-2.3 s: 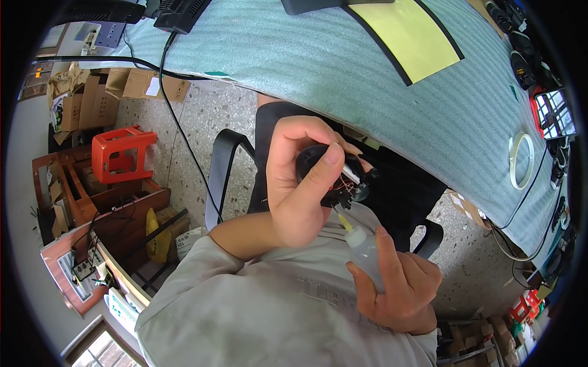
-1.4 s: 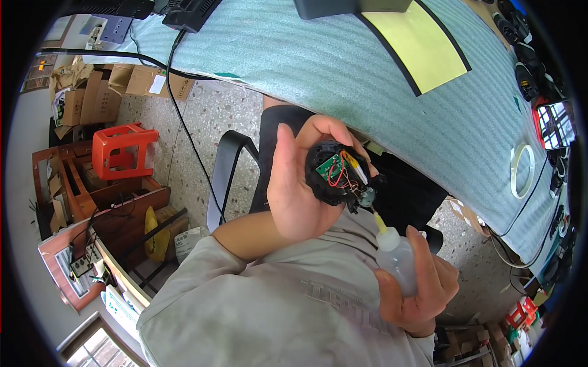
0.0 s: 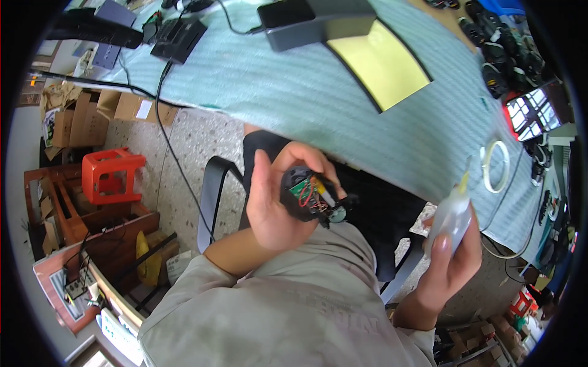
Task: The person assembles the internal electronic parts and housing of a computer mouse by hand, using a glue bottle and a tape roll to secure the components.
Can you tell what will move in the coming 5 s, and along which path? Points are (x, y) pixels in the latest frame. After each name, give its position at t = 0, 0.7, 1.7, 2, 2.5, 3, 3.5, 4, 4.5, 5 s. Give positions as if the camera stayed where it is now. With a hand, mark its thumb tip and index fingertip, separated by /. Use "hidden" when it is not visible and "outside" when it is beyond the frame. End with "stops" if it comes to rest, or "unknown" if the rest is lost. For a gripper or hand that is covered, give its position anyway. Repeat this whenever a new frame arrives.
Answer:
black mouse housing with wired electronics: (312, 195) (358, 181) (395, 230) (392, 245) (371, 234) (364, 249) (366, 252) (357, 216) (354, 205) (354, 227)
translucent glue bottle with yellow nozzle: (450, 220) (483, 104) stops
left hand: (250, 148)/(313, 170) (289, 117)/(351, 136) (314, 159)/(398, 177) (301, 236)/(391, 201) (331, 247)/(399, 196) (267, 277)/(414, 218) (239, 293)/(422, 189) (275, 180)/(392, 173) (270, 174)/(375, 160) (347, 274)/(380, 212)
right hand: (437, 232)/(455, 191) (497, 241)/(500, 235) (360, 283)/(448, 235) (361, 277)/(443, 244) (345, 251)/(395, 218) (349, 250)/(385, 223) (343, 257)/(389, 225) (347, 245)/(377, 200) (344, 234)/(370, 198) (333, 246)/(429, 223)

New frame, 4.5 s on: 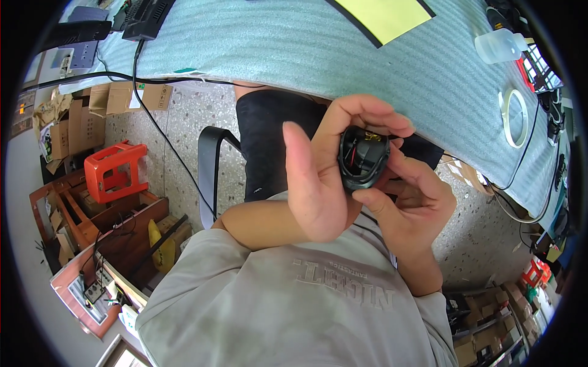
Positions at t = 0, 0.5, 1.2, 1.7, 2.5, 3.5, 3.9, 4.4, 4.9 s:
black mouse housing with wired electronics: (364, 158) (365, 184) (363, 178) (367, 185) (376, 207) (373, 210) (370, 216) (370, 215) (379, 224)
left hand: (254, 125)/(384, 102) (360, 245)/(398, 163) (332, 204)/(385, 99) (340, 226)/(384, 126) (362, 247)/(390, 183) (391, 234)/(420, 223) (390, 243)/(411, 223) (398, 244)/(413, 221) (355, 152)/(346, 155)
right hand: (355, 194)/(383, 150) (342, 209)/(458, 177) (421, 200)/(417, 193) (420, 206)/(405, 189) (368, 217)/(408, 213) (368, 217)/(391, 208) (374, 226)/(393, 222) (367, 223)/(389, 221) (370, 229)/(411, 231)

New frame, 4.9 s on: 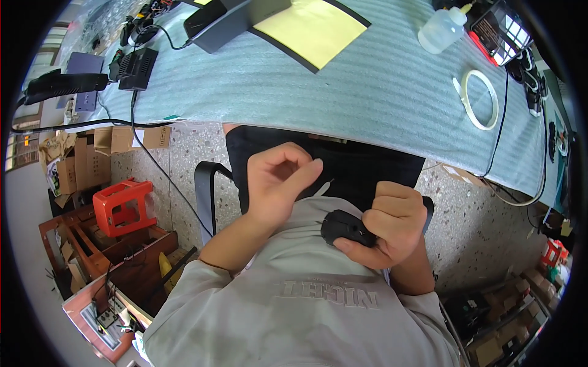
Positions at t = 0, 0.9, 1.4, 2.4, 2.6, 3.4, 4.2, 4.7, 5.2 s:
black mouse housing with wired electronics: (347, 229) (379, 167) (385, 205) (352, 231) (357, 238) (360, 234) (363, 241) (372, 236) (426, 151)
left hand: (317, 167)/(309, 172) (324, 178)/(339, 175) (337, 185)/(340, 184) (368, 228)/(376, 203) (368, 233)/(381, 209) (362, 245)/(349, 228) (361, 244)/(354, 231) (373, 237)/(358, 215) (438, 141)/(413, 147)
right hand: (340, 235)/(381, 232) (389, 127)/(375, 156) (400, 186)/(384, 195) (334, 236)/(360, 234) (335, 242)/(360, 238) (359, 236)/(382, 227) (364, 253)/(376, 239) (384, 235)/(391, 222) (446, 137)/(427, 147)

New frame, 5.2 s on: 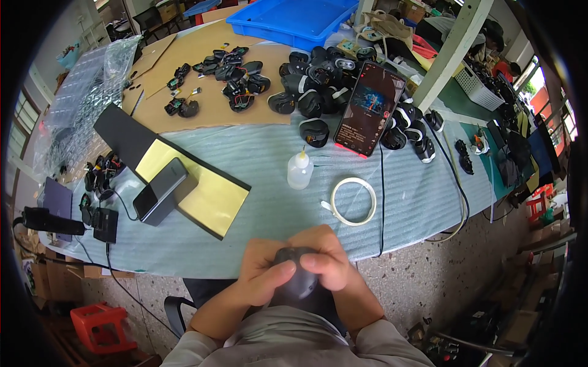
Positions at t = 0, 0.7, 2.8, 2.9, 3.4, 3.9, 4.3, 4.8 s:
black mouse housing with wired electronics: (296, 274) (274, 247) (302, 267) (304, 269) (297, 275) (307, 268) (308, 267) (300, 268)
left hand: (294, 270)/(292, 272) (297, 258)/(276, 217) (333, 299)/(304, 240) (333, 299)/(306, 242) (341, 277)/(315, 243) (340, 272)/(319, 251) (336, 303)/(311, 251) (340, 280)/(312, 257)
right hand: (298, 266)/(305, 267) (299, 261)/(302, 259) (302, 236)/(277, 240) (304, 237)/(279, 244) (304, 253)/(290, 242) (327, 261)/(304, 233) (342, 255)/(299, 233) (329, 251)/(301, 237)

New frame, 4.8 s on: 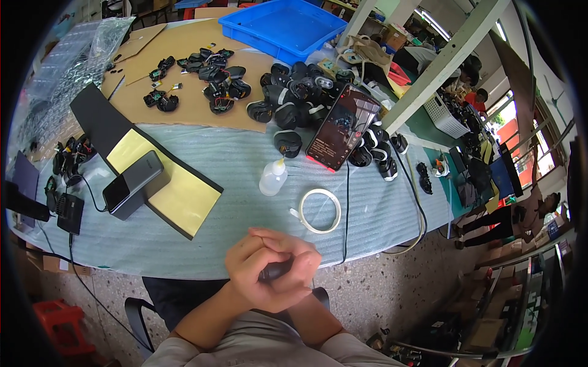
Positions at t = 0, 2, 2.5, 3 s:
black mouse housing with wired electronics: (275, 271) (344, 337) (335, 331) (333, 329)
left hand: (312, 283)/(287, 260) outside unknown
right hand: (303, 255)/(276, 241) (357, 322)/(359, 326) (348, 312)/(351, 320) (345, 309)/(349, 318)

